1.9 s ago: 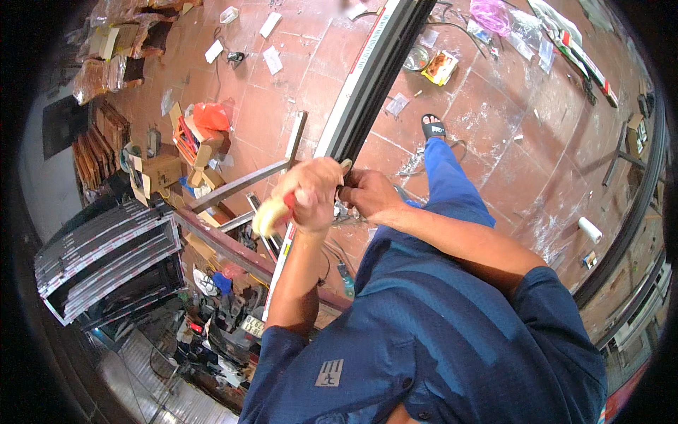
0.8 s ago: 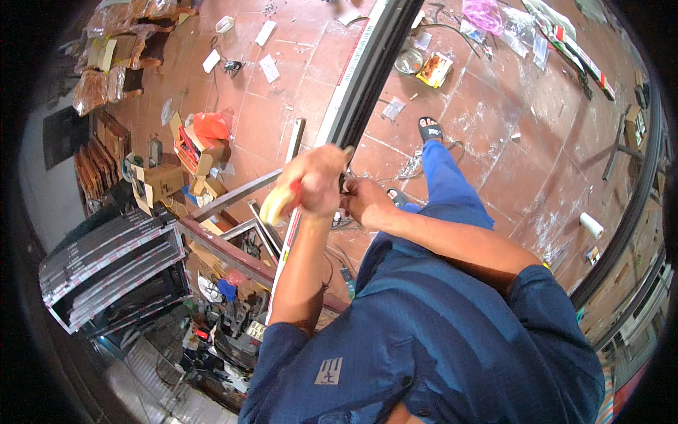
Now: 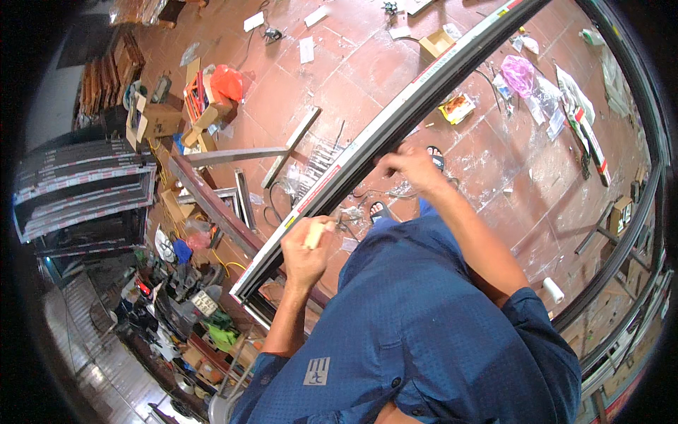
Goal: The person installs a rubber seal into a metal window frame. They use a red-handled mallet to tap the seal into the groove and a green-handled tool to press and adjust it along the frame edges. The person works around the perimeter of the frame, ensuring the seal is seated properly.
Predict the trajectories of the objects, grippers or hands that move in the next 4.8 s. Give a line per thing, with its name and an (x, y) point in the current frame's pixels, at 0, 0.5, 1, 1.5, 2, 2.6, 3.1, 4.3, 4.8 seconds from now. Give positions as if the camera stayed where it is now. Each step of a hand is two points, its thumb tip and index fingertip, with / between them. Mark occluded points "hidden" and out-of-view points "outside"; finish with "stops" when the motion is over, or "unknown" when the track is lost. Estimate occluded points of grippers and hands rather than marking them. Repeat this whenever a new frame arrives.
red-handled roller tool with cream wheels: (316, 233) (352, 238) (368, 224) (340, 248) (345, 247) (337, 264) (331, 301) (275, 278) (286, 227)
black rubber seal strip: (377, 161) (384, 162) (401, 151) (371, 175) (387, 157) (361, 186) (330, 212) (332, 207) (343, 189)
left hand: (329, 226)/(327, 220) (360, 229)/(356, 196) (381, 209)/(372, 178) (351, 232)/(338, 206) (357, 226)/(340, 205) (338, 245)/(319, 237) (338, 285)/(324, 282) (286, 276)/(287, 257) (301, 221)/(307, 222)
right hand: (381, 162)/(383, 167) (487, 61)/(480, 66) (463, 93)/(451, 102) (394, 153)/(397, 157) (499, 62)/(509, 39) (449, 124)/(439, 106) (387, 192)/(369, 171) (363, 213)/(343, 196) (374, 204)/(349, 189)

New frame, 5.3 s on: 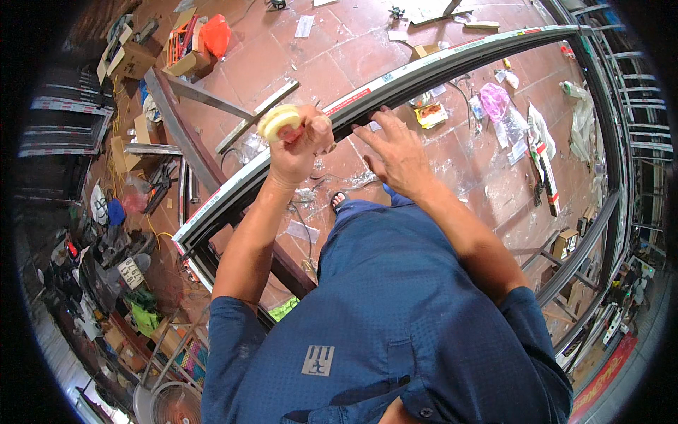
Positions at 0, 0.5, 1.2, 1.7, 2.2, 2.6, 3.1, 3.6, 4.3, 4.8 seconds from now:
red-handled roller tool with cream wheels: (290, 131) (300, 130) (299, 131) (260, 162) (262, 161) (268, 163) (208, 248) (255, 231) (294, 192) (298, 196)
black rubber seal strip: (344, 130) (346, 130) (347, 127) (331, 140) (329, 139) (334, 137) (288, 175) (329, 158) stops
left hand: (321, 124)/(314, 135) (330, 114)/(319, 133) (327, 115)/(322, 133) (299, 135)/(295, 156) (295, 142)/(294, 150) (306, 141)/(296, 158) (236, 216)/(248, 227) (274, 203)/(277, 202) (275, 188)/(279, 189) (258, 192)/(269, 194)
right hand: (370, 158)/(357, 128) (369, 157)/(357, 128) (372, 156)/(356, 127) (366, 161)/(345, 136) (363, 161)/(344, 133) (358, 162)/(342, 135) (324, 191)/(306, 170) (443, 109)/(437, 86) (437, 111)/(430, 96) (486, 97)/(485, 87)

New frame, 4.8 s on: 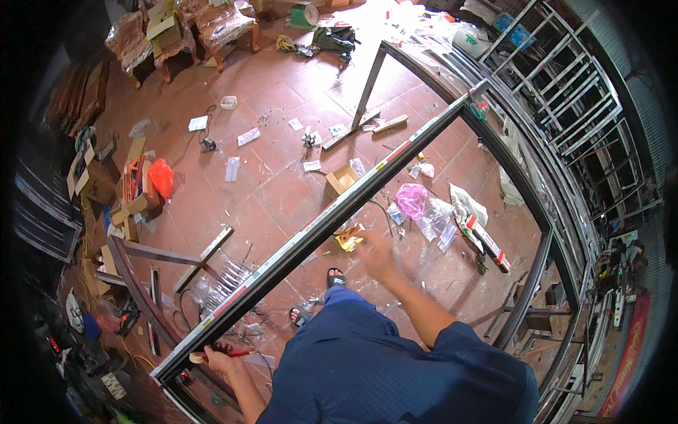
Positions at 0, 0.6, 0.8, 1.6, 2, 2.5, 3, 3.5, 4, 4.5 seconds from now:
red-handled roller tool with cream wheels: (222, 355) (271, 370) (305, 376) outside outside outside stops
green-handled scissors: (478, 110) (467, 103) (451, 106) (346, 140) (268, 173) (183, 295) (183, 321) (221, 352) (219, 357) (211, 363)
black rubber seal strip: (270, 284) (270, 284) (270, 284) (270, 284) (270, 284) (270, 284) (170, 384) (192, 379) (192, 376) (182, 371)
left hand: (204, 343)/(212, 345) (241, 355)/(244, 350) (275, 359)/(277, 360) outside outside outside (173, 392)/(162, 390) (185, 399)/(181, 396) (179, 391)/(178, 395) (173, 384)/(169, 383)
right hand: (356, 244)/(356, 234) (464, 110)/(472, 113) (442, 113)/(449, 116) (384, 88)/(379, 89) (266, 166)/(263, 168) (204, 288)/(208, 286) (214, 321)/(213, 308) (259, 352)/(247, 337) (258, 356)/(248, 343) (249, 364)/(238, 350)

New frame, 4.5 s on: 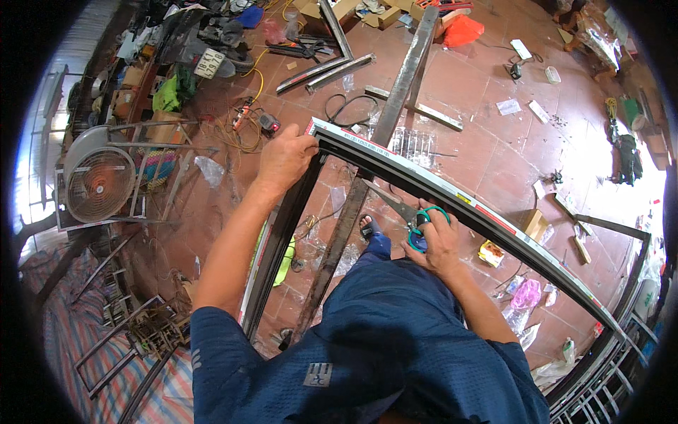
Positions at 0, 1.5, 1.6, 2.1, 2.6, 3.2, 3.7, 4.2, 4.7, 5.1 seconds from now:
green-handled scissors: (409, 214) (388, 228) (375, 221) (349, 198) (346, 195) (348, 184) (433, 139) (445, 132) (440, 136) (437, 139)
black rubber seal strip: (345, 159) (343, 173) (344, 173) (348, 174) (346, 174) (344, 167) (369, 175) (368, 170) stops
left hand: (315, 150)/(312, 145) (309, 166)/(302, 164) (310, 169)/(303, 168) (309, 172)/(308, 174) (311, 170)/(311, 170) (311, 164)/(310, 167) (277, 181)/(275, 179) (354, 154)/(357, 163) (351, 150)/(354, 158) (342, 152)/(347, 158)
right hand: (406, 244)/(422, 229) (393, 239)/(389, 239) (378, 229)/(377, 238) (342, 202)/(345, 213) (339, 200)/(344, 205) (338, 194)/(352, 200) (413, 159)/(420, 139) (427, 143)/(430, 131) (423, 146)/(427, 132) (419, 149)/(423, 134)

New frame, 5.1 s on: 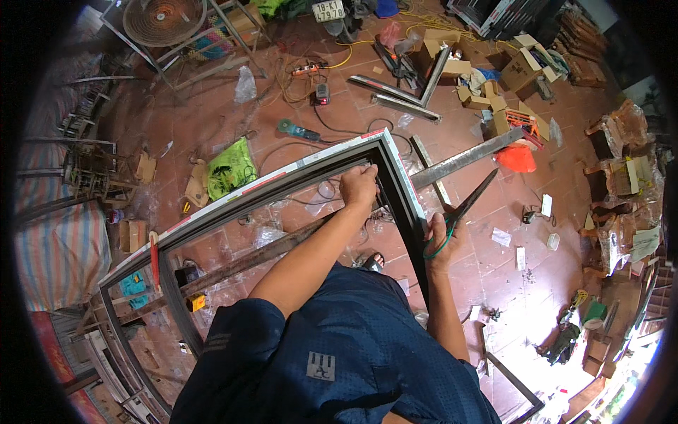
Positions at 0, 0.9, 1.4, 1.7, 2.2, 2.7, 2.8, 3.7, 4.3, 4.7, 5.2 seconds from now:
green-handled scissors: (453, 217) (439, 213) (432, 217) (434, 217) (433, 216) stops
black rubber seal strip: (380, 194) (379, 194) (370, 194) (368, 188) (380, 195) (373, 195) (379, 197) (384, 197) (380, 196) (369, 194) (371, 192)
left hand: (375, 168)/(374, 174) (365, 165)/(364, 167) (350, 160)/(349, 165) (352, 157)/(352, 163) (361, 164)/(356, 167) (356, 161)/(356, 166) (359, 161)/(355, 167) (363, 161)/(359, 167) (359, 159)/(356, 165) (355, 159)/(356, 163) (355, 165)/(354, 166)
right hand: (437, 213)/(446, 206) (421, 214)/(427, 205) (416, 217)/(423, 209) (418, 216)/(424, 209) (416, 216)/(424, 208) (411, 216)/(422, 207) (412, 216)/(423, 207) (410, 218)/(420, 208) (411, 217)/(421, 207) stops

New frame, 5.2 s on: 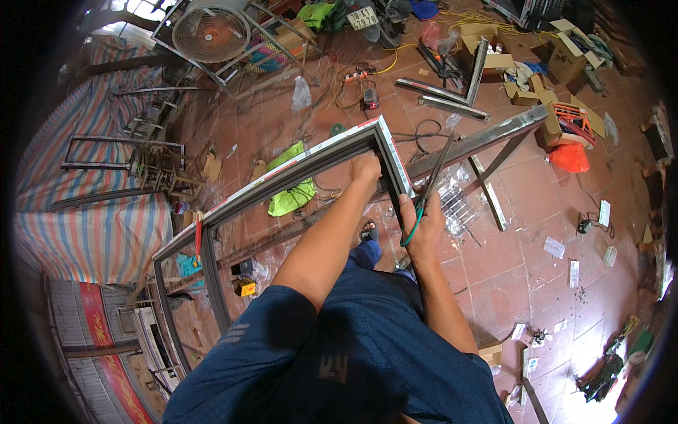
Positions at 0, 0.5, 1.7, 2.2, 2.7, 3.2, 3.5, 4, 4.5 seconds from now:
green-handled scissors: (426, 196) (429, 198) (454, 233) (451, 226) (443, 228) (447, 225) (444, 224) stops
black rubber seal strip: (387, 181) (390, 182) (396, 185) (396, 189) (400, 195) (406, 198) (402, 201) (413, 212) (413, 229)
left hand: (376, 157)/(377, 159) (379, 160)/(376, 160) (387, 173)/(383, 170) (392, 180)/(399, 186) (386, 177)/(386, 182) (390, 187)/(392, 189) (395, 189)/(400, 193) (402, 206)/(404, 210) (408, 225)/(411, 229)
right hand: (407, 196)/(417, 194) (409, 194)/(419, 189) (434, 233)/(441, 224) (430, 227)/(437, 219) (423, 225)/(432, 217) (424, 226)/(433, 218) (426, 225)/(433, 218) (427, 224)/(435, 215) (424, 224)/(431, 218)

